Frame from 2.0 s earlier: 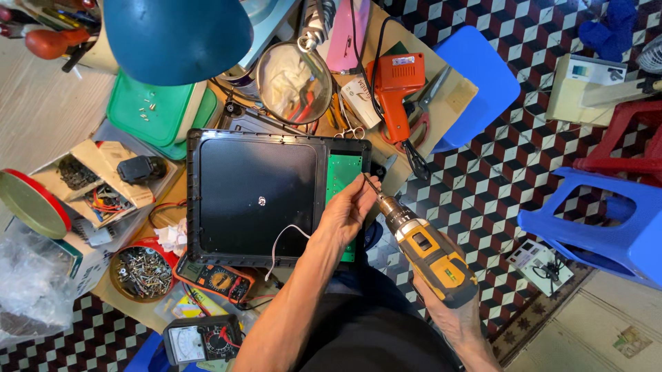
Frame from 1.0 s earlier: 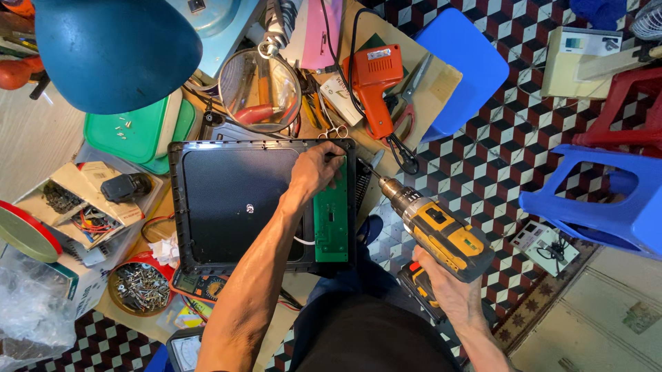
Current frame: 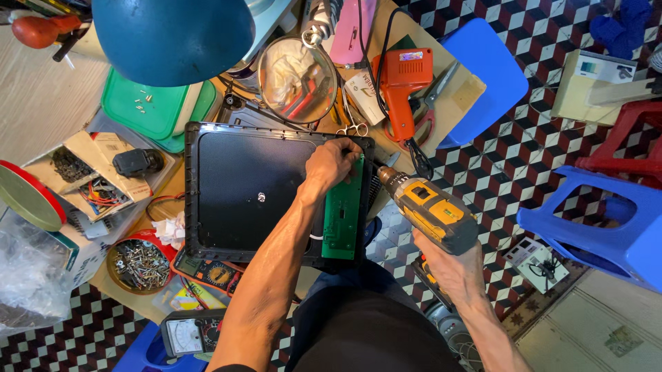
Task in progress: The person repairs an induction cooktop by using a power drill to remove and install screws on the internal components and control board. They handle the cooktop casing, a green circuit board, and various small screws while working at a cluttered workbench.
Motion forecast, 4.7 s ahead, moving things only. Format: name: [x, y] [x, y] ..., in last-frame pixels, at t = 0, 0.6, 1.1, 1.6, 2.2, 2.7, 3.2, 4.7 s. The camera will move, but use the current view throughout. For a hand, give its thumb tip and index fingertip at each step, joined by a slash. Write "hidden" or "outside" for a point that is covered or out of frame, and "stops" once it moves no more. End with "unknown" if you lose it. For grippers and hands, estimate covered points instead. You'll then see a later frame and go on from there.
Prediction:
yellow and black cordless drill: [433, 211] [399, 184] [390, 158] [380, 151] [381, 150] [375, 155] [375, 151] [350, 201]
left hand: [357, 154]/[358, 155] [355, 152]/[356, 154] [350, 152]/[355, 153] [348, 149]/[352, 149] [343, 149]/[347, 149] [343, 147]/[347, 149] [344, 147]/[348, 148] [170, 82]/[158, 83]
right hand: [416, 235]/[420, 222] [398, 206]/[402, 163] [394, 188]/[407, 169] [386, 181]/[393, 147] [390, 181]/[395, 149] [380, 186]/[375, 140] [387, 183]/[386, 145] [358, 231]/[336, 219]

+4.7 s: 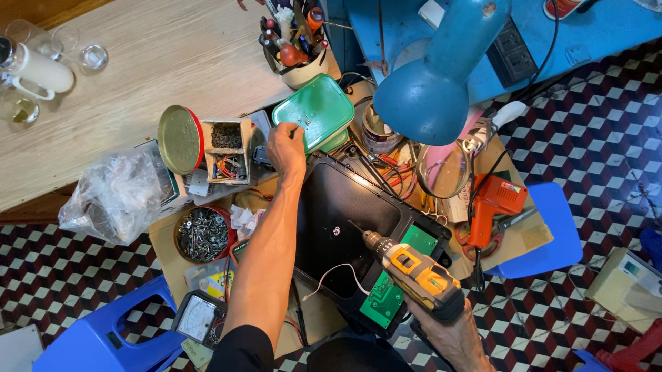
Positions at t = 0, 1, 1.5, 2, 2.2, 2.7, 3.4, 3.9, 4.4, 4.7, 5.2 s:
yellow and black cordless drill: [422, 279] [502, 364] outside outside outside outside [487, 345] [477, 296] [471, 290] stops
small silver screw: hidden [415, 262] [419, 276] [415, 280] [425, 282] [424, 283] [424, 277] hidden hidden hidden hidden
left hand: [302, 132]/[293, 129] [409, 262]/[412, 266] [418, 267]/[415, 272] [407, 271]/[413, 275] [417, 280]/[420, 279] [419, 285]/[425, 280] [418, 277]/[426, 277] [411, 275]/[397, 258] stops
right hand: [421, 309]/[406, 290] outside/[485, 367] outside outside/[494, 370] outside outside/[494, 345] [476, 366]/[489, 322] [481, 327]/[484, 296] [473, 322]/[479, 291] [470, 324]/[470, 281] [466, 319]/[466, 279]

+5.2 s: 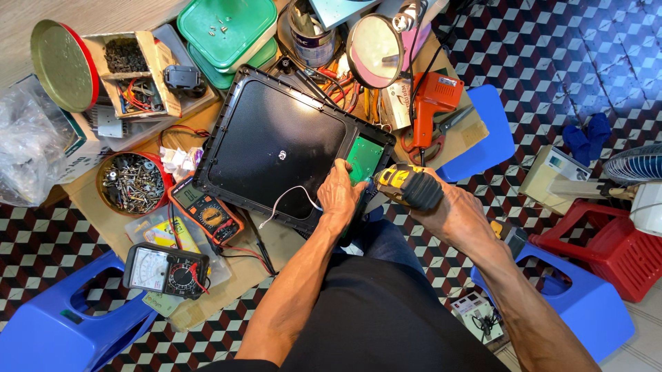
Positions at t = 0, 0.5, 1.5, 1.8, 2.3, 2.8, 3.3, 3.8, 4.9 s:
yellow and black cordless drill: [410, 186] [407, 185] [418, 187] [413, 191] [401, 198] [441, 210] [452, 295] [439, 306] [423, 279]
small silver screw: hidden hidden hidden hidden [235, 32] [299, 134] [355, 224] [350, 248] [373, 215]
left hand: [366, 185]/[346, 167] [367, 185]/[347, 167] [364, 176]/[346, 162] [241, 64]/[229, 59] [235, 39]/[227, 33] [270, 102]/[264, 98] [341, 218]/[345, 221] [344, 240]/[351, 245] [367, 216]/[375, 213]
right hand: [408, 214]/[409, 177] [408, 214]/[408, 173] [415, 212]/[419, 182] [395, 220]/[400, 198] [380, 219]/[385, 200] [412, 230]/[419, 213] [427, 315]/[430, 300] [423, 332]/[421, 316] [415, 300]/[424, 257]

